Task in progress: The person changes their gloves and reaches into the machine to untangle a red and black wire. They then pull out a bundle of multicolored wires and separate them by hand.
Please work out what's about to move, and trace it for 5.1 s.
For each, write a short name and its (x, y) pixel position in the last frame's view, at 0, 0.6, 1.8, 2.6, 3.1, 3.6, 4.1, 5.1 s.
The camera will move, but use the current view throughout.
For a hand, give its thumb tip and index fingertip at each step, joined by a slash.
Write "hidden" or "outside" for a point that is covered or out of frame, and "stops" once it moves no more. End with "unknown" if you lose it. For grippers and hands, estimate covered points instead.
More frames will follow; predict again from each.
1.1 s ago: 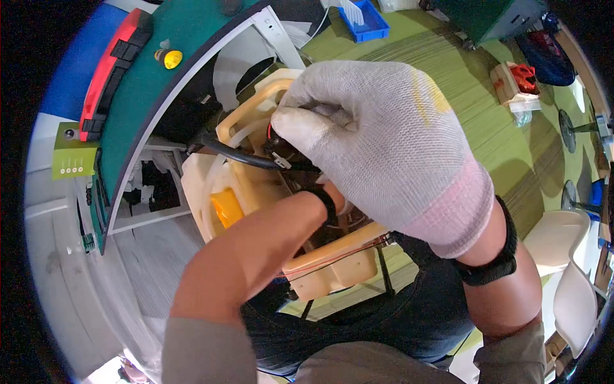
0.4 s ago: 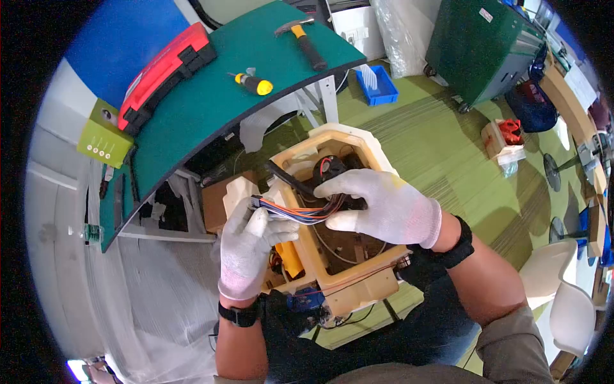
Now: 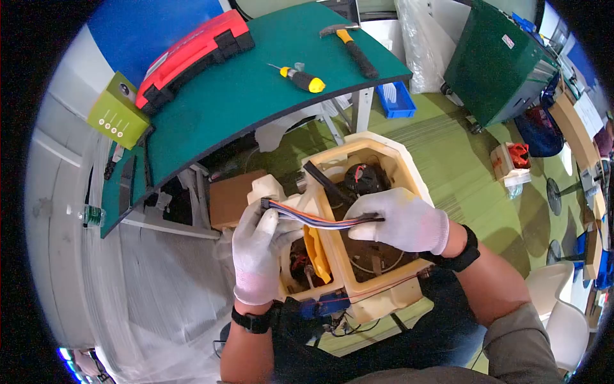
multicolored ribbon wire bundle: (321, 222) (350, 217) (349, 220) (337, 240) (344, 240) (351, 233) (362, 218) (389, 199)
white tape strip: hidden hidden (306, 170) (302, 232) (293, 227) (307, 233) hidden hidden
left hand: (273, 210)/(280, 200) (327, 257)/(331, 255) (359, 263)/(347, 240) (331, 240)/(324, 240) (318, 235)/(299, 217) (299, 221)/(302, 216) (270, 214)/(276, 211) (275, 240)/(269, 234)
right hand: (355, 237)/(356, 222) (372, 195)/(377, 178) (361, 247)/(352, 236) (344, 266)/(350, 263) (348, 259)/(357, 254) (356, 254)/(367, 248) (360, 240)/(368, 236) (391, 217)/(399, 213)

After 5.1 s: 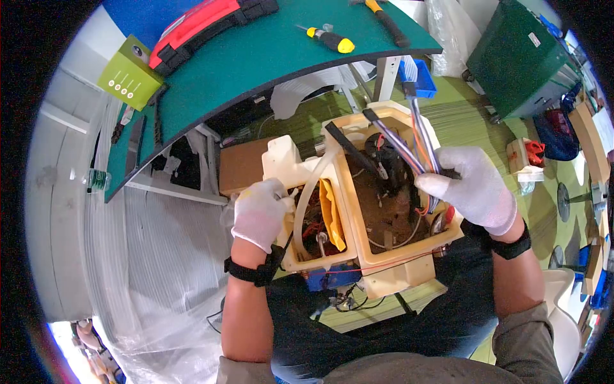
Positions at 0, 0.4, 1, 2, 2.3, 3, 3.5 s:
multicolored ribbon wire bundle: (419, 163) (420, 168) (359, 192) (314, 166) (312, 168) (394, 226) (374, 205)
left hand: (289, 201)/(283, 196) (286, 186)/(286, 180) (350, 178)/(356, 180) (331, 173)/(327, 158) (331, 178)/(325, 161) (387, 224)/(376, 198) (378, 215)/(375, 191)
right hand: (421, 181)/(428, 180) (418, 189)/(426, 188) (367, 216)/(369, 216) (373, 202)/(365, 198) (374, 198)/(368, 187) (404, 184)/(391, 173) (382, 223)/(386, 187)

